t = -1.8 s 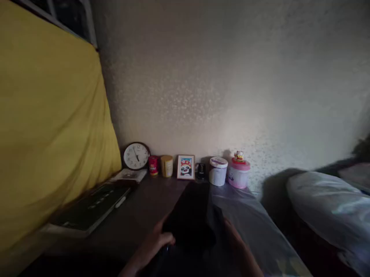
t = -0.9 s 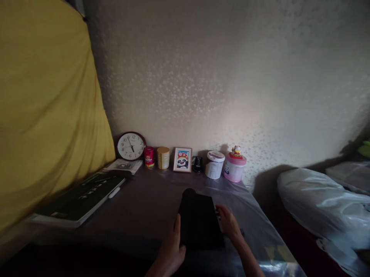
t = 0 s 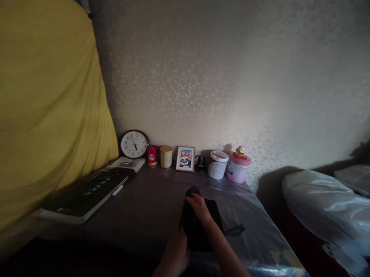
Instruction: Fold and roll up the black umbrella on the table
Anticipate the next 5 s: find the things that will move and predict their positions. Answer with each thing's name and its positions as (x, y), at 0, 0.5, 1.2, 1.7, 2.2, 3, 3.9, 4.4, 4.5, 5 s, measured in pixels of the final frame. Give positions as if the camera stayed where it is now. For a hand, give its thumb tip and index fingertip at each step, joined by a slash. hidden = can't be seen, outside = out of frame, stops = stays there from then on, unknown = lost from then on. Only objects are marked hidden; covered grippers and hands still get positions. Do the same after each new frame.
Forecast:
black folding umbrella: (194, 220) (192, 225) (193, 221) (196, 221) (197, 221) (195, 221) (191, 225) (192, 204) (191, 202) (193, 220)
left hand: (182, 251)/(187, 219) (185, 242)/(183, 223) (186, 257)/(191, 221) (185, 258)/(190, 220) (181, 259)/(189, 220) (182, 259)/(187, 220) (181, 248)/(182, 229) (186, 243)/(191, 222) (184, 244)/(190, 221) (182, 244)/(189, 219)
right hand: (187, 198)/(187, 195) (182, 201)/(180, 203) (187, 201)/(182, 202) (201, 190)/(198, 190) unknown

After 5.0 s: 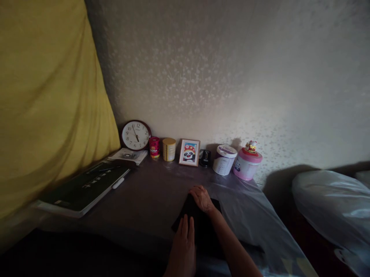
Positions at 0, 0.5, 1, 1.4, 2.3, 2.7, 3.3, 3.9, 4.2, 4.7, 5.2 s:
black folding umbrella: (197, 220) (200, 221) (199, 222) (197, 222) (199, 235) (199, 236) (196, 216) (198, 216) (198, 222) (196, 223) (201, 225)
left hand: (185, 245)/(192, 219) (193, 245)/(192, 219) (183, 256)/(190, 220) (186, 257)/(191, 221) (195, 242)/(198, 227) (190, 241)/(197, 226) (191, 244)/(199, 220) (184, 254)/(195, 217) (176, 247)/(186, 210) (176, 248)/(179, 208) (182, 255)/(189, 217)
right hand: (191, 192)/(187, 195) (225, 211)/(220, 208) (212, 209)/(211, 212) (195, 200)/(195, 198) (185, 209)/(184, 217) (189, 213)/(184, 212) (191, 191)/(186, 194) (208, 204)/(202, 198) (221, 204)/(216, 202) unknown

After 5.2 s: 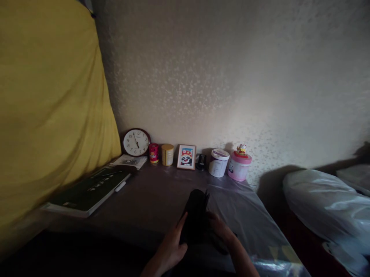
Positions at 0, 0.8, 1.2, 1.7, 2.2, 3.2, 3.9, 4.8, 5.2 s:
black folding umbrella: (197, 219) (199, 221) (194, 222) (195, 229) (195, 231) (197, 220) (196, 220) (190, 225) (193, 234)
left hand: (180, 245)/(186, 212) (182, 248)/(186, 214) (182, 248)/(185, 219) (185, 245)/(187, 222) (181, 241)/(188, 222) (184, 249)/(186, 217) (177, 254)/(185, 218) (180, 251)/(180, 224) (185, 241)/(188, 221)
right hand: (208, 217)/(203, 215) (201, 205)/(201, 200) (186, 203)/(188, 198) (182, 203)/(181, 210) (183, 211)/(179, 214) (217, 209)/(217, 209) (209, 212)/(209, 206) (184, 202)/(182, 206) (179, 209)/(178, 216)

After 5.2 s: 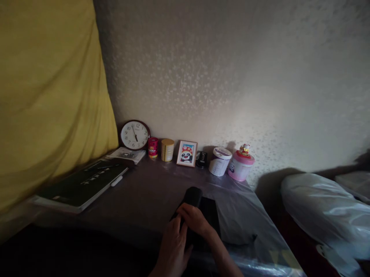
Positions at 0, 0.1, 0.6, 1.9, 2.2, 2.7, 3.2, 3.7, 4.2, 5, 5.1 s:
black folding umbrella: (194, 235) (193, 236) (193, 222) (195, 221) (192, 222) (189, 227) (192, 232) (190, 223) (195, 217) stops
left hand: (185, 242)/(188, 222) (183, 243)/(188, 223) (182, 246)/(187, 222) (179, 252)/(185, 217) (179, 250)/(185, 218) (179, 249)/(178, 214) (181, 243)/(183, 214) (180, 248)/(183, 219) (180, 243)/(184, 217) stops
right hand: (180, 208)/(178, 215) (180, 210)/(176, 215) (186, 198)/(183, 203) (200, 208)/(201, 202) (188, 204)/(189, 197) (183, 204)/(180, 209) (183, 206)/(179, 213) (187, 204)/(181, 205) (207, 190)/(204, 188) (202, 211)/(203, 205) (198, 208)/(199, 201)

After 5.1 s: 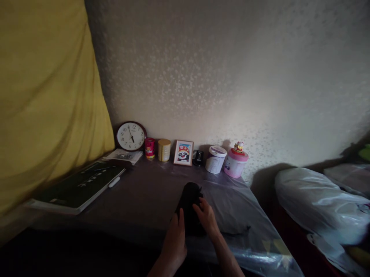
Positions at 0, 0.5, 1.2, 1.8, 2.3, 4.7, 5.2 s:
black folding umbrella: (190, 212) (188, 219) (187, 221) (188, 211) (189, 211) (185, 215) (186, 215)
left hand: (177, 241)/(181, 210) (177, 239)/(181, 207) (177, 239)/(180, 212) (176, 241)/(179, 213) (177, 239)/(179, 211) (188, 257)/(183, 237) unknown
right hand: (195, 204)/(196, 198) (185, 204)/(185, 198) (184, 206)/(180, 205) (188, 187)/(184, 187) (206, 199)/(202, 199) (183, 198)/(194, 193) (186, 198)/(194, 194)

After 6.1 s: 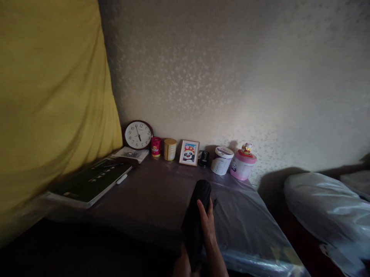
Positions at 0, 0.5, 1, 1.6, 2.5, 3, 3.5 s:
left hand: (203, 266)/(193, 239) (205, 269)/(201, 236) (202, 266)/(192, 228) (199, 272)/(192, 229) (196, 263)/(189, 223) (195, 249)/(185, 212) (182, 241)/(191, 208)
right hand: (200, 201)/(208, 195) (207, 202)/(205, 196) (205, 203)/(203, 200) stops

